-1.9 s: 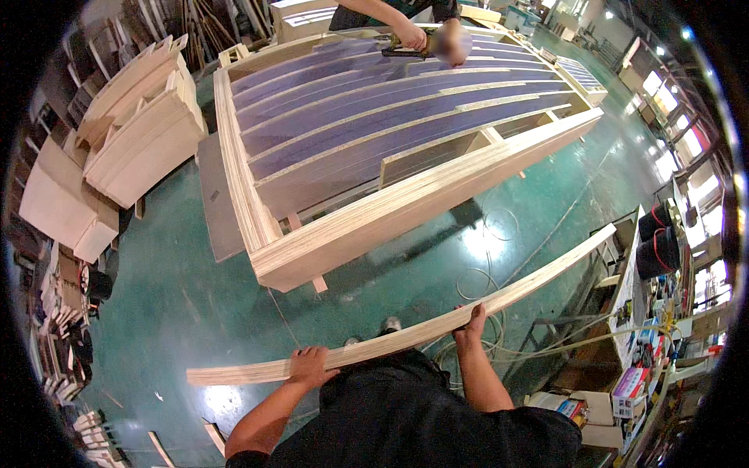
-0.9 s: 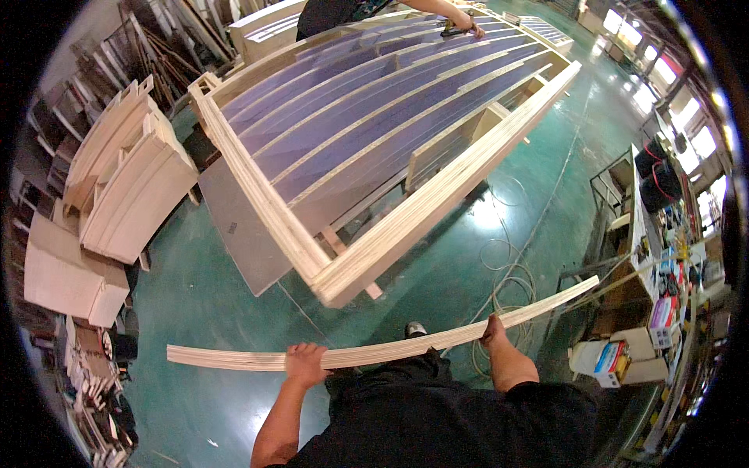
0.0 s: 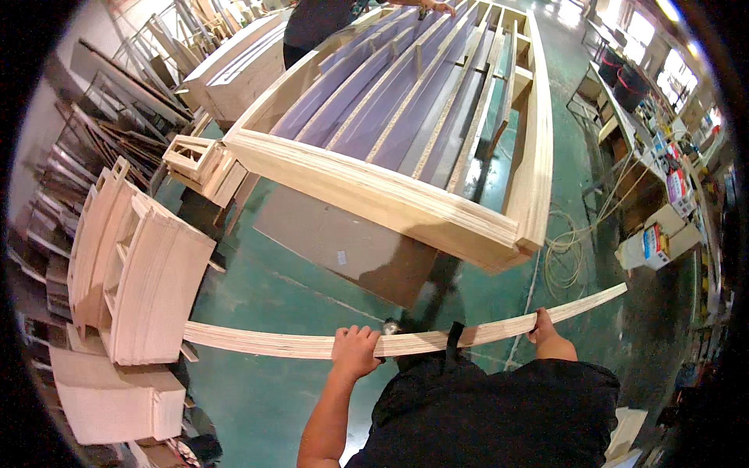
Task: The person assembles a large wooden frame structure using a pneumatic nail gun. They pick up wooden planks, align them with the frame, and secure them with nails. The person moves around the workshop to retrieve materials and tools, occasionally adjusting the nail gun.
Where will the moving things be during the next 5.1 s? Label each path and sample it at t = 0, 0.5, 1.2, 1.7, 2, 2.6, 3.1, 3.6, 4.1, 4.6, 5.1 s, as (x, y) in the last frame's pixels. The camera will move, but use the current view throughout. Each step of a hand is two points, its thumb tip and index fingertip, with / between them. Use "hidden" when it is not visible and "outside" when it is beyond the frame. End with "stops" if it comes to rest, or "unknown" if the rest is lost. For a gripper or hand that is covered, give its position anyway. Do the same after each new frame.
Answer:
long curved plywood strip: (421, 342) (372, 340) (443, 443) (254, 325) (222, 335) (198, 221) (242, 122) (286, 68) (313, 51) (351, 35) (360, 32)
left hand: (378, 359)/(376, 337) (302, 338)/(302, 320) (308, 381)/(322, 357) (267, 380)/(274, 368) (230, 359)/(238, 356) (189, 254)/(204, 253) (236, 185)/(241, 189) (225, 217)/(222, 220) (254, 131)/(254, 133) (251, 144)/(251, 146) (266, 123)/(265, 125)
right hand: (539, 308)/(534, 314) (494, 337)/(492, 338) (404, 433)/(430, 433) (273, 397)/(297, 387) (233, 415)/(262, 396) (197, 368)/(208, 369) (205, 207)/(223, 204) (254, 116)/(268, 119) (296, 69)/(311, 70) (344, 36)/(359, 36) (354, 28)/(369, 27)

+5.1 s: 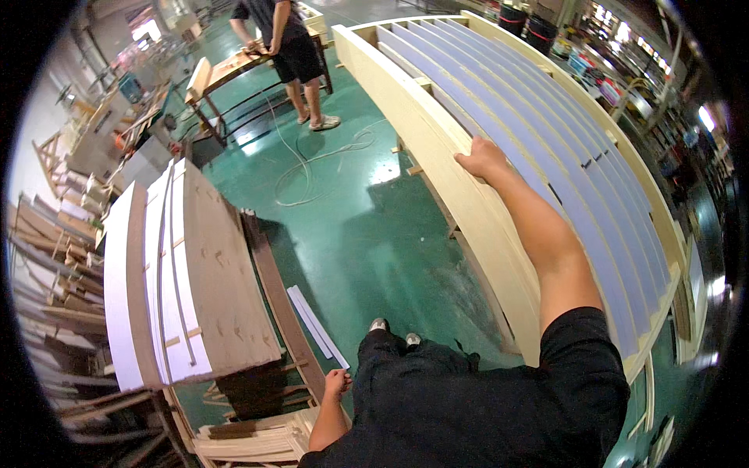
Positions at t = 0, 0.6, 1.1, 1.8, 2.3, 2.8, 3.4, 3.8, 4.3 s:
long curved plywood strip: (477, 161) (512, 232) (513, 282) (509, 277) (534, 325) (522, 336) (517, 304) (525, 303) (511, 273)
left hand: (344, 368)/(346, 370) (419, 250)/(419, 244) (553, 338)/(585, 326) (548, 340)/(571, 330) (576, 432)/(596, 409) (574, 427)/(582, 423) (564, 423)/(569, 418) (568, 427)/(577, 423) (562, 434)/(555, 436)
right hand: (461, 156)/(479, 146) (529, 298)/(562, 260) (576, 406)/(600, 384) (572, 409)/(593, 389) (585, 440)/(598, 408) (593, 411)/(594, 405) (583, 420)/(589, 406) (586, 421)/(590, 409) (600, 433)/(604, 426)

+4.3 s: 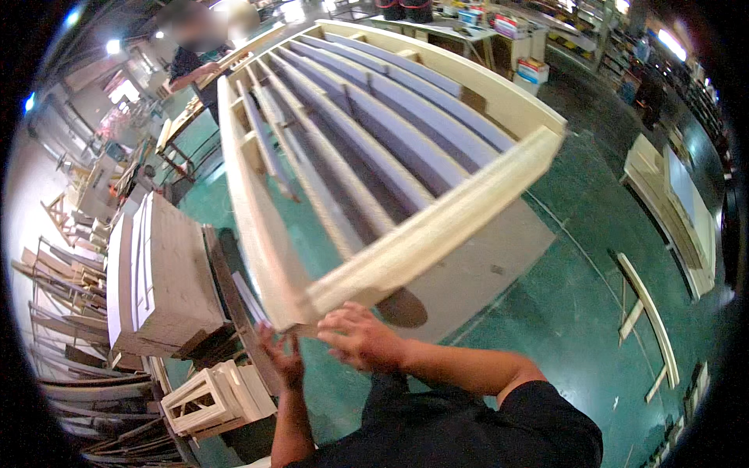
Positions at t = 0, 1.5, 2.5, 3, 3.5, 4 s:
left hand: (291, 335)/(264, 324) (605, 167)/(605, 171) (481, 60)/(471, 59) (462, 113)/(464, 119) (456, 105)/(459, 110) (400, 59)/(401, 61)
right hand: (335, 351)/(325, 335) (614, 234)/(615, 241) (461, 72)/(457, 85) (456, 39)/(460, 35) (466, 43)/(470, 40) (464, 44)/(466, 46)

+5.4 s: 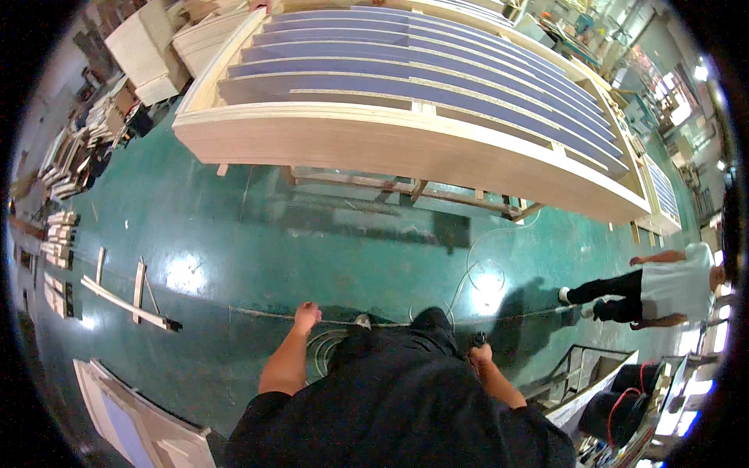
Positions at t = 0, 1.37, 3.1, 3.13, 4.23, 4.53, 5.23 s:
yellow pneumatic nail gun: (477, 344) (320, 246) (166, 217) (165, 216) (166, 222) (166, 221) (174, 228)
left hand: (316, 304)/(319, 306) (200, 206)/(200, 204) (178, 123)/(185, 135) (179, 122)/(186, 133) (182, 130)/(192, 131) stops
right hand: (472, 349)/(472, 348) (314, 255)/(319, 258) (168, 217)/(168, 220) (168, 216)/(167, 219) (169, 219)/(170, 222) (169, 219)/(170, 222) (177, 227)/(179, 230)

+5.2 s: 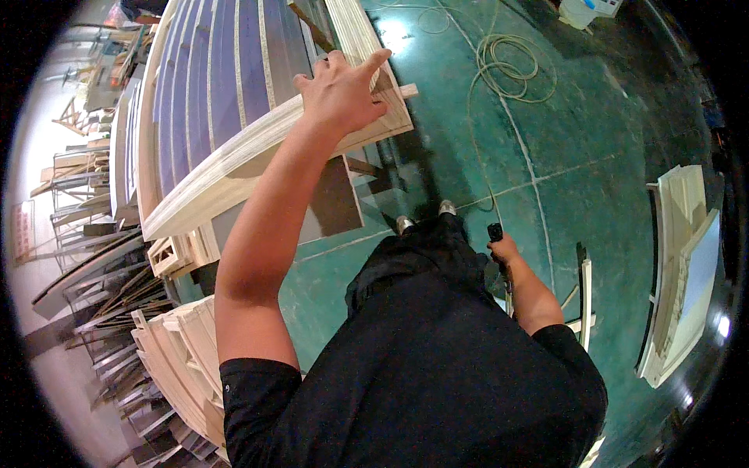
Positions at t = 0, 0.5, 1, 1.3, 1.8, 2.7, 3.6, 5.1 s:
yellow pneumatic nail gun: (496, 238) (497, 233) (497, 232) (500, 231) (499, 222) (494, 212) (416, 88) (383, 76)
left hand: (380, 103)/(384, 56) (381, 105)/(384, 59) (358, 118)/(361, 67) (364, 109)/(363, 71) (363, 110)/(363, 68) (361, 108)/(358, 66) (354, 94)/(373, 57) (356, 111)/(381, 58)
right hand: (491, 243)/(493, 238) (490, 240)/(493, 239) (491, 240)/(494, 238) (493, 239)/(496, 237) (492, 230)/(495, 228) (484, 215)/(487, 217) (391, 113)/(405, 99) (365, 105)/(383, 96)

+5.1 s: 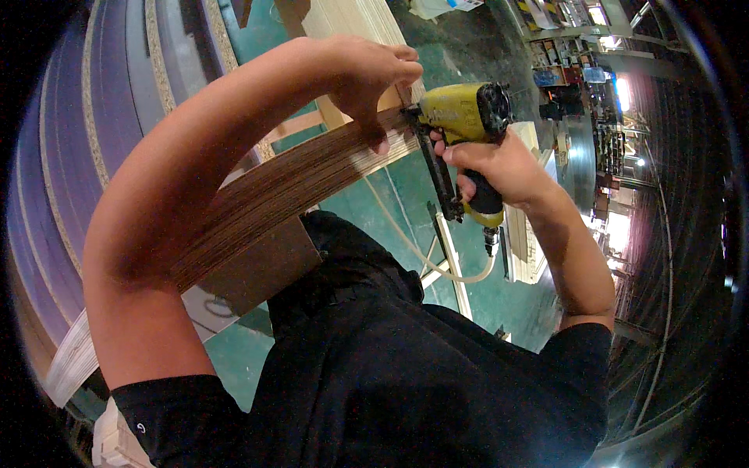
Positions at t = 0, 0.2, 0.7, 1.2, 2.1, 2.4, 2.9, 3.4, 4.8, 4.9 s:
yellow pneumatic nail gun: (462, 126) (460, 118) (465, 126) (461, 141) (387, 211) (393, 209) (475, 155) (475, 154) (364, 265) (353, 265)
left hand: (369, 142)/(402, 80) (369, 143)/(401, 78) (370, 142)/(404, 74) (376, 134)/(407, 74) (386, 167)/(403, 116) (371, 169)/(392, 120) (310, 212)/(345, 157) (330, 242)/(344, 175) (286, 348)/(269, 329) (217, 374)/(192, 363)
right hand: (444, 156)/(436, 138) (443, 148)/(437, 135) (444, 159)/(439, 146) (447, 173)/(441, 158) (384, 229)/(382, 213) (391, 230)/(385, 212) (463, 177)/(455, 161) (451, 178)/(447, 157) (371, 283)/(372, 275) (362, 276)/(365, 272)

